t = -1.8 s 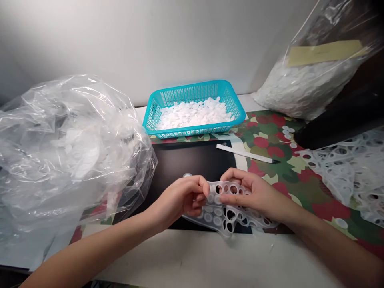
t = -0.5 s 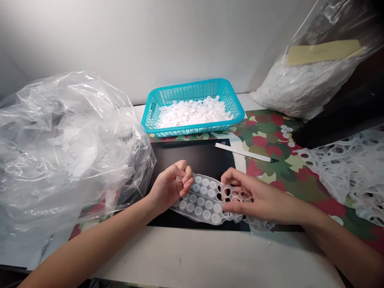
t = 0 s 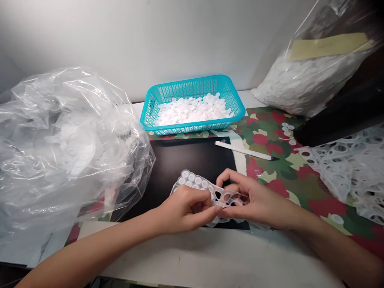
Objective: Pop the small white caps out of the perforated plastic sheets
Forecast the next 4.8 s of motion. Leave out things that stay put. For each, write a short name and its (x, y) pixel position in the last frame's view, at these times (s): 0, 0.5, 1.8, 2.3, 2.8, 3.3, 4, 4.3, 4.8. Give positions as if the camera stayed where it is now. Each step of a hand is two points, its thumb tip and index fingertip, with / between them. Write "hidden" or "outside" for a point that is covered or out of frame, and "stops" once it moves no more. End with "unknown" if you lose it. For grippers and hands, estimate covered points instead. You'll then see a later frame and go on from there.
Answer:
perforated translucent plastic sheet: (221, 200) (220, 202) (222, 203) (223, 203) (221, 205) (217, 205) (224, 201) (225, 206) (224, 206)
left hand: (219, 212)/(202, 218) (215, 212)/(201, 219) (213, 207)/(195, 208) (217, 227)/(203, 228) (212, 220)/(196, 224) (186, 172)/(174, 180) (197, 176)/(179, 190) (220, 199)/(200, 205) (214, 196)/(199, 203)
right hand: (220, 212)/(221, 193) (220, 213)/(217, 197) (222, 199)/(220, 191) (225, 230)/(214, 195) (224, 225)/(209, 197) (229, 223)/(209, 191) (223, 185)/(219, 172) (222, 189)/(218, 178) (223, 189)/(236, 192)

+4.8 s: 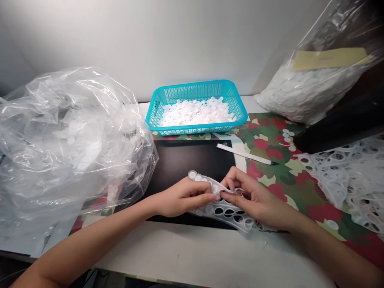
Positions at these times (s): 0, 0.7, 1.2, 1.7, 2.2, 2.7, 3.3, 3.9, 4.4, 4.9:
perforated translucent plastic sheet: (224, 206) (217, 201) (221, 211) (217, 204) (224, 201) (229, 201) (219, 194) (219, 199) (217, 183) (223, 182)
handful of small white caps: hidden hidden hidden hidden (182, 161) hidden hidden hidden hidden (167, 177)
left hand: (215, 196)/(200, 202) (201, 179)/(194, 177) (216, 204)/(209, 205) (204, 179)/(195, 181) (183, 161)/(175, 163) (195, 178)/(179, 186) (198, 178)/(192, 191) (198, 186)/(193, 193) (184, 154)/(187, 160) (175, 154)/(178, 168)
right hand: (223, 190)/(236, 193) (222, 189)/(227, 188) (224, 201)/(229, 203) (226, 194)/(236, 189) (230, 184)/(238, 175) (217, 203)/(224, 180) (202, 170)/(202, 172) (204, 181)/(204, 182) (208, 179)/(207, 180) (220, 166)/(217, 169)

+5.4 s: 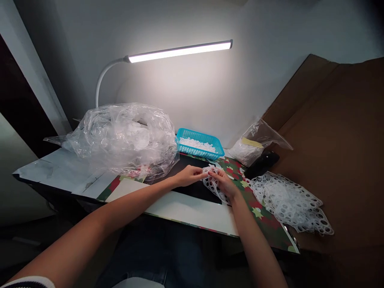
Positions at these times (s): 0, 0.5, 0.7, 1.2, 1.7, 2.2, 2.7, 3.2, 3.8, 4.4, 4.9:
perforated translucent plastic sheet: (212, 181) (211, 182) (210, 183) (215, 182) (213, 181) (211, 185) (219, 177) (212, 185) stops
left hand: (206, 174)/(197, 179) (208, 178)/(200, 185) (206, 170)/(199, 176) (191, 158)/(185, 159) (201, 167)/(194, 172) (210, 179)/(202, 189) (198, 159)/(191, 166) (211, 180)/(204, 185) (187, 154)/(179, 158) (193, 170)/(191, 168) (199, 171)/(192, 170)
right hand: (209, 171)/(207, 172) (208, 172)/(205, 175) (207, 170)/(205, 174) (219, 165)/(216, 170) (215, 167)/(213, 170) (208, 173)/(208, 177) (223, 164)/(219, 169) (211, 171)/(210, 176) (216, 169)/(214, 174) (210, 176)/(212, 176) (209, 178)/(211, 176)

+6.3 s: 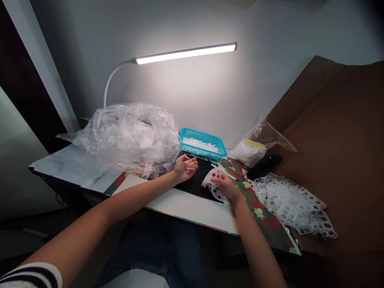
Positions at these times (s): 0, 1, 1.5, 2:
left hand: (192, 160)/(191, 159) (212, 180)/(208, 186) (203, 165)/(196, 167) (188, 154)/(182, 156)
right hand: (211, 174)/(212, 176) (211, 176)/(210, 175) (217, 169)/(215, 171) (222, 168)/(218, 170)

